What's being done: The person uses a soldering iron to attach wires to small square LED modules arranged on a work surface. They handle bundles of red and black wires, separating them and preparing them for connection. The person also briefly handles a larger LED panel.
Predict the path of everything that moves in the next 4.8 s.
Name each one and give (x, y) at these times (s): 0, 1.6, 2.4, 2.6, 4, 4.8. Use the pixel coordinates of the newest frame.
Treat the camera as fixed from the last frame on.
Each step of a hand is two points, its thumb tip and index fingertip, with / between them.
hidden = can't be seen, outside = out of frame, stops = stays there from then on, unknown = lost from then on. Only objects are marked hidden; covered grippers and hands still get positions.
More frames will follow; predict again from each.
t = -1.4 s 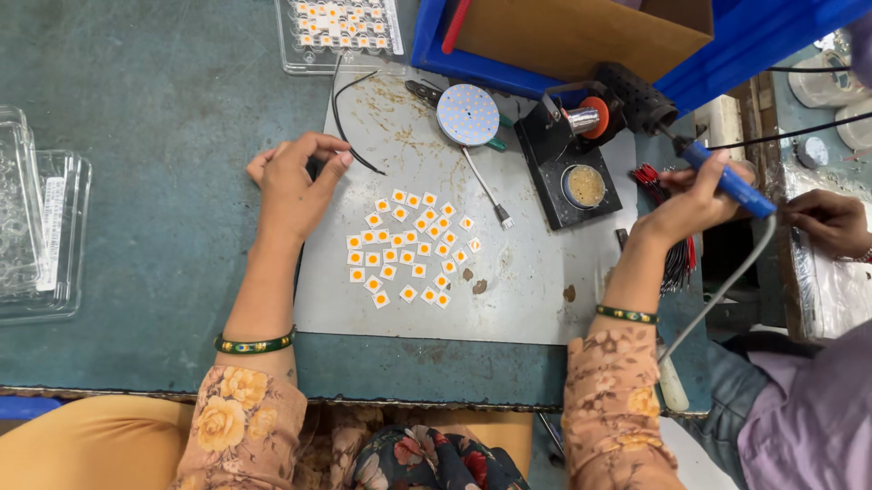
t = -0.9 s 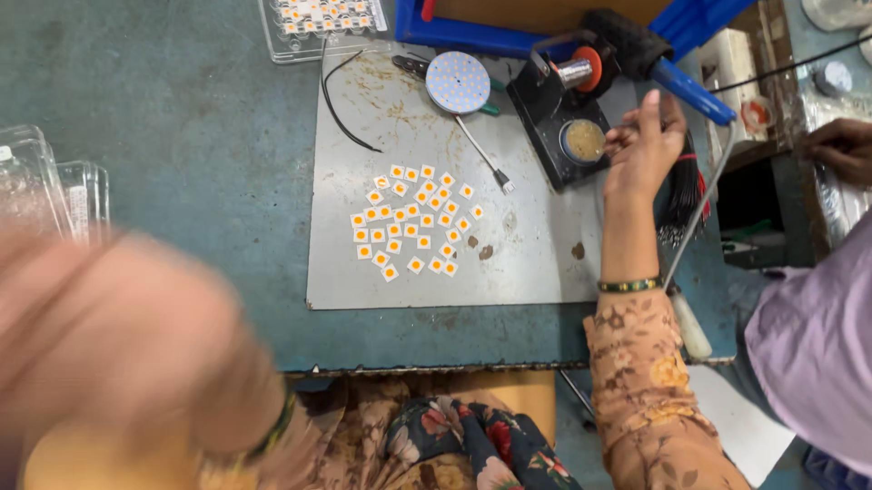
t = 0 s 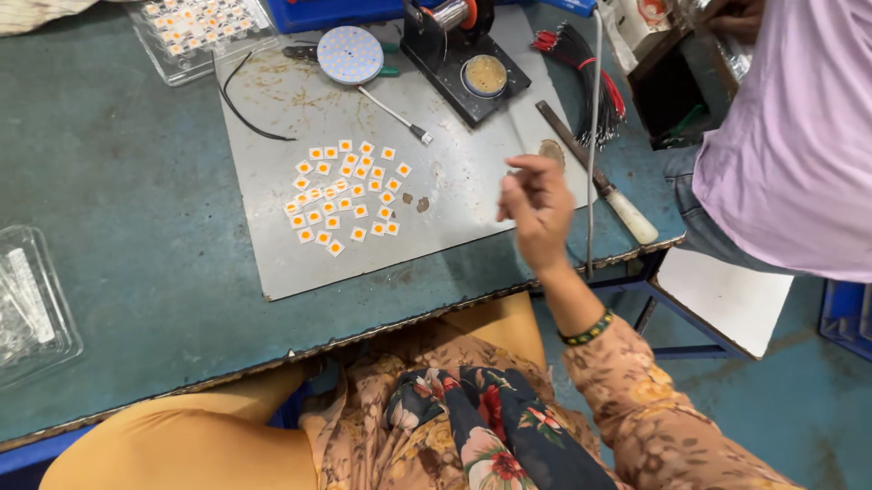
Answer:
bundle of red wires: (599, 79) (585, 212) (211, 334) (155, 356) (299, 258) (323, 306)
bundle of black wires: (593, 88) (612, 233) (323, 287) (315, 250) (159, 252) (159, 252)
left hand: (251, 280)/(229, 276) (241, 370)/(226, 335) (185, 326)/(198, 301) (102, 341)/(137, 308) (300, 273)/(303, 266) (304, 288)/(307, 277)
right hand: (507, 181)/(511, 164) (592, 226)/(593, 222) (284, 282)/(273, 280) (279, 248)/(267, 235) (312, 259)/(326, 250) (320, 222)/(305, 249)

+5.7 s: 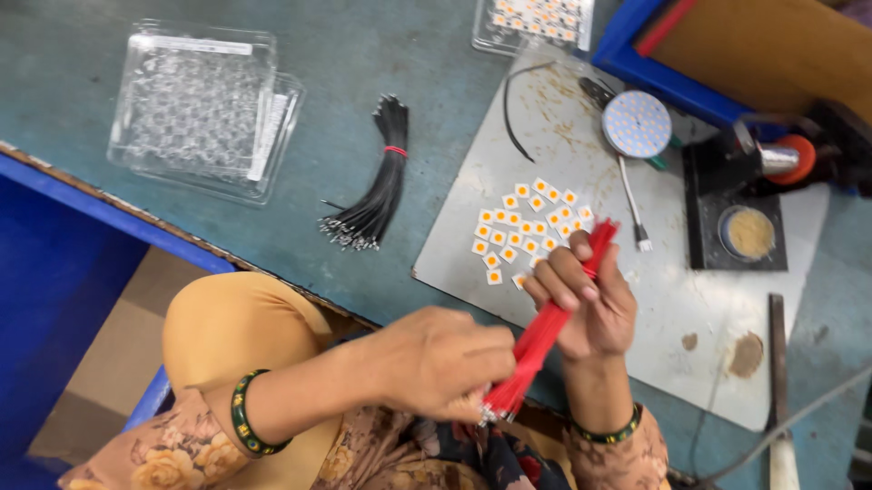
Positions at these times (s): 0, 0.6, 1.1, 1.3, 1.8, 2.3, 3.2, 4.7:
bundle of red wires: (548, 324) (578, 316) (491, 324) (477, 322) (465, 361) (466, 358) (658, 357) (615, 392)
left hand: (485, 394)/(493, 375) (470, 384)/(472, 372) (483, 299)/(489, 279) (484, 301)/(490, 278) (484, 320)/(476, 309) (489, 338)/(481, 321) (459, 361)/(451, 345) (496, 339)/(498, 282)
right hand: (618, 246)/(590, 258) (660, 242)/(629, 257) (549, 250)/(531, 273) (534, 250)/(512, 270) (530, 271)/(504, 282) (527, 282)/(500, 289) (743, 311)/(738, 341) (579, 370)/(609, 400)

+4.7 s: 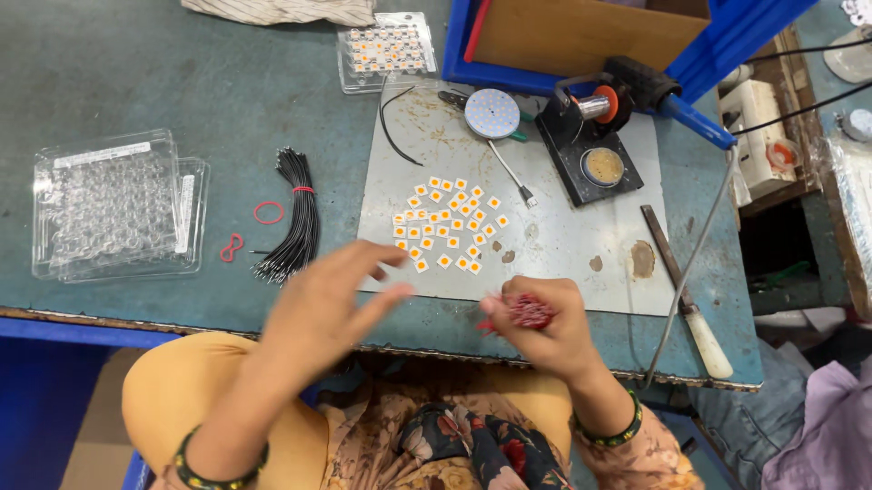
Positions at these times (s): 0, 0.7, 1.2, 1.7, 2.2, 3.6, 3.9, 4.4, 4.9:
bundle of red wires: (520, 313) (501, 297) (438, 290) (526, 288) (604, 250) (584, 285) (585, 285) (590, 251) (588, 251)
left hand: (410, 291)/(401, 251) (470, 354)/(451, 342) (424, 333)/(433, 321) (495, 342)/(496, 354) (459, 310)/(458, 300) (541, 343)/(511, 313) (518, 329)/(501, 297) (457, 311)/(450, 290) (458, 313)/(454, 295)
right hand: (490, 306)/(520, 322) (445, 337)/(414, 252) (508, 308)/(519, 247) (529, 263)/(525, 296) (565, 229)/(572, 256) (604, 247)/(591, 291) (589, 251)/(581, 293) (576, 225)/(574, 250) (584, 223)/(577, 247)

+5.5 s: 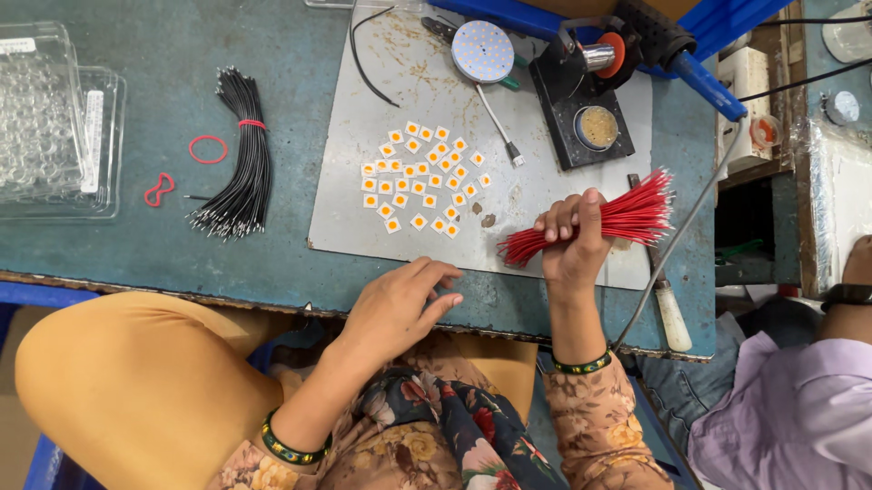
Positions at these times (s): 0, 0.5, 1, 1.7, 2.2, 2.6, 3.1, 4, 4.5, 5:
bundle of red wires: (589, 226) (597, 229) (615, 272) (713, 146) (682, 136) (670, 126) (666, 127) (698, 147) (418, 164) (388, 228)
left hand: (457, 300)/(451, 277) (497, 303)/(475, 239) (536, 298)/(528, 273) (494, 289)/(490, 265) (472, 293)/(469, 281) (471, 294)/(467, 283) (471, 296)/(465, 287) (469, 306)/(463, 298) (363, 296)/(353, 274) (370, 243)/(368, 217)
right hand: (602, 193)/(585, 221) (632, 190)/(606, 223) (619, 259)/(602, 281) (731, 97)/(690, 141) (717, 94)/(672, 123) (696, 80)/(661, 106) (696, 81)/(663, 110) (826, 111)/(761, 159) (420, 202)/(439, 191) (410, 250)/(410, 236)

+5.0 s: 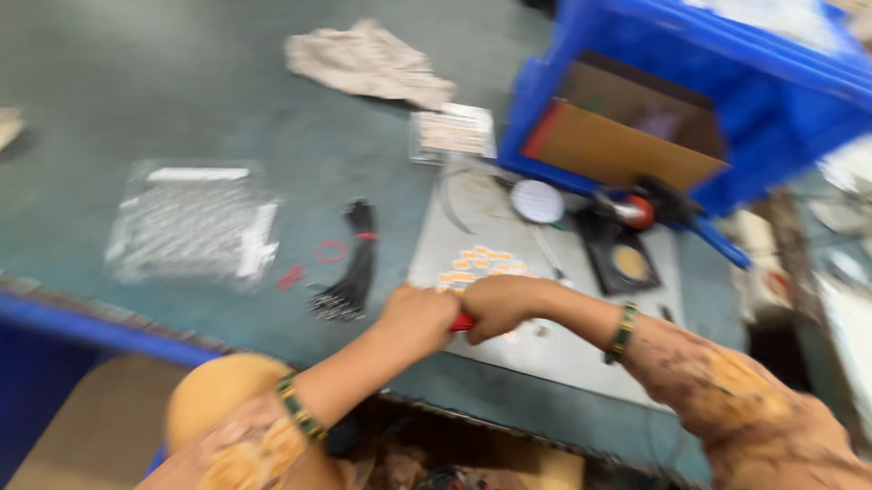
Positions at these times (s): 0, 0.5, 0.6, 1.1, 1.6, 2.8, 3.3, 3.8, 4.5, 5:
bundle of red wires: (461, 320) (461, 295) (446, 267) (387, 202) (403, 221) (403, 212) stops
bundle of black wires: (358, 263) (358, 263) (358, 263) (358, 263) (358, 263) (358, 263) (358, 263) (351, 255) (437, 370) (449, 383)
loose black wire strands: (444, 199) (444, 199) (444, 199) (443, 217) (462, 192) stops
left hand: (446, 330)/(447, 308) (465, 313)/(451, 299) (450, 285)/(438, 274) (386, 218)/(376, 206) (392, 224)/(394, 210) (372, 200)/(393, 171) (359, 237)/(349, 221) (361, 238)/(356, 232) (459, 310)/(478, 352) (494, 344)/(488, 365)
right hand: (478, 341)/(477, 329) (515, 317)/(517, 270) (543, 299)/(552, 239) (451, 252)/(450, 239) (517, 300)/(524, 280) (531, 339)/(533, 333) (539, 343)/(539, 338) (541, 347)/(542, 344) (564, 350)/(532, 306) (606, 317)/(521, 273)

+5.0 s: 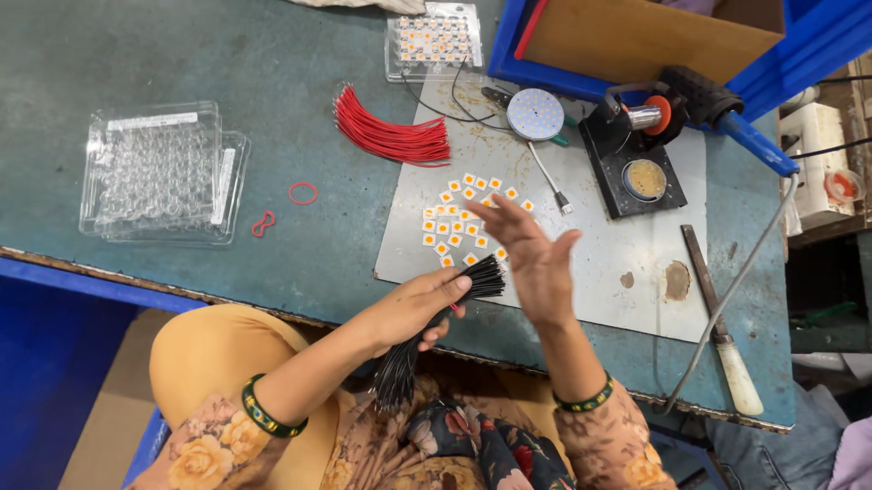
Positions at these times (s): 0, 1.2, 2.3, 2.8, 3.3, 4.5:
bundle of black wires: (422, 324) (440, 272) (393, 382) (391, 347) (396, 316) (480, 295)
left hand: (467, 281)/(468, 302) (502, 286)/(499, 240) (432, 342)/(429, 324) (367, 289)/(379, 273) (399, 291)/(414, 300) (442, 338)/(446, 327)
right hand: (582, 238)/(493, 200) (516, 259)/(516, 246) (411, 352)/(415, 321) (421, 301)/(438, 296) (445, 304)/(444, 255) (524, 254)/(513, 292)

